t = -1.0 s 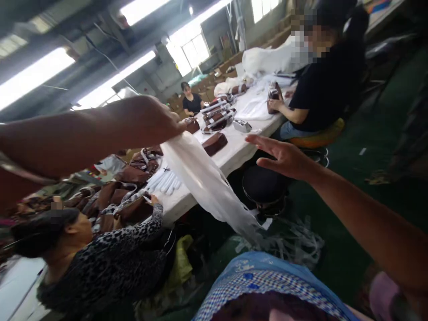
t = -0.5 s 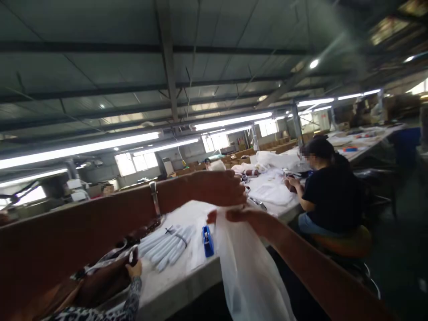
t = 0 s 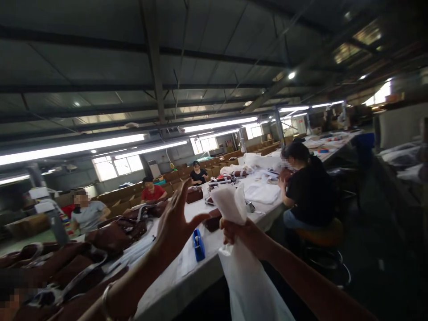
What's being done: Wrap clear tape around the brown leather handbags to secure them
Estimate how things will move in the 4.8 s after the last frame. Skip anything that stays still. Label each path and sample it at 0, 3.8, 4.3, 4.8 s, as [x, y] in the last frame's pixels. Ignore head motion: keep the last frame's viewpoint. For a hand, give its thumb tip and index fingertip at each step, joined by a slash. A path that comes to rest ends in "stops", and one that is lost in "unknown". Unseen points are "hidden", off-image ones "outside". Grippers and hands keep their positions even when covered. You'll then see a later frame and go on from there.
bundle of white wrapping strips: [246, 267] [353, 226] [304, 286] [276, 288]
left hand: [208, 209]/[202, 184] [258, 272]/[264, 270] unknown

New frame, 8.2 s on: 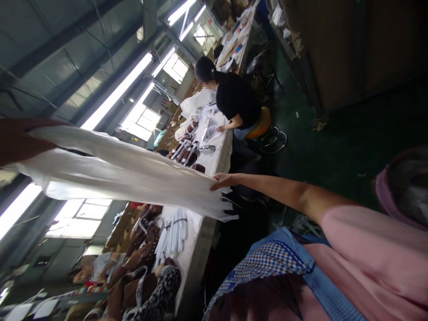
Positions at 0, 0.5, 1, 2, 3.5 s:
bundle of white wrapping strips: [127, 174] [162, 192] [203, 213] [197, 216] [158, 242]
right hand: [211, 193]/[210, 190] [192, 171]/[186, 147] [163, 185]/[149, 164] [166, 179]/[153, 158] [160, 234]/[159, 227]

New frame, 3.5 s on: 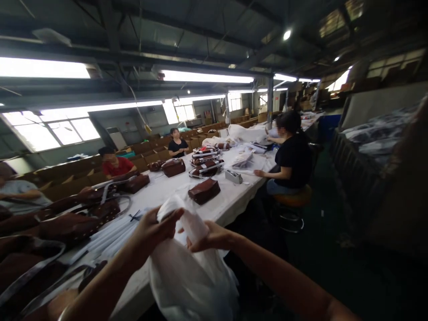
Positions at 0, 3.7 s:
bundle of white wrapping strips: [189, 267] [124, 272]
left hand: [186, 208]/[174, 221] [105, 266]/[96, 286]
right hand: [191, 251]/[181, 232] [166, 232]/[167, 233]

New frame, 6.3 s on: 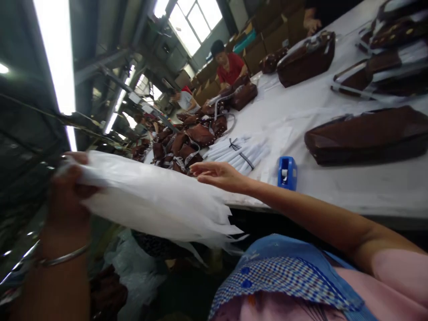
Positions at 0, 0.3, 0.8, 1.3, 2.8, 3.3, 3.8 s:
bundle of white wrapping strips: [154, 198] [183, 231] [191, 240] [192, 240] hidden hidden hidden
single white wrapping strip: hidden hidden [219, 210] [255, 144] hidden hidden hidden
left hand: [104, 169]/[101, 168] [160, 198]/[161, 195] [174, 232]/[179, 221] [179, 230]/[181, 230] [148, 171]/[149, 174] unknown
right hand: [199, 180]/[191, 168] [169, 202]/[165, 188] [202, 199]/[203, 200] [239, 114]/[240, 112] [210, 206]/[207, 198] [213, 185]/[212, 179] [217, 194]/[214, 187]

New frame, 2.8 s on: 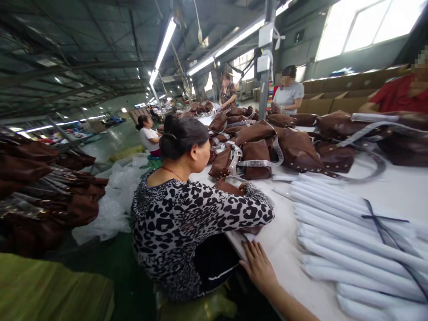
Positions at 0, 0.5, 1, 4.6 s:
right hand: [240, 259]/[242, 241] [265, 230]/[268, 219] [266, 255]/[267, 239] unknown

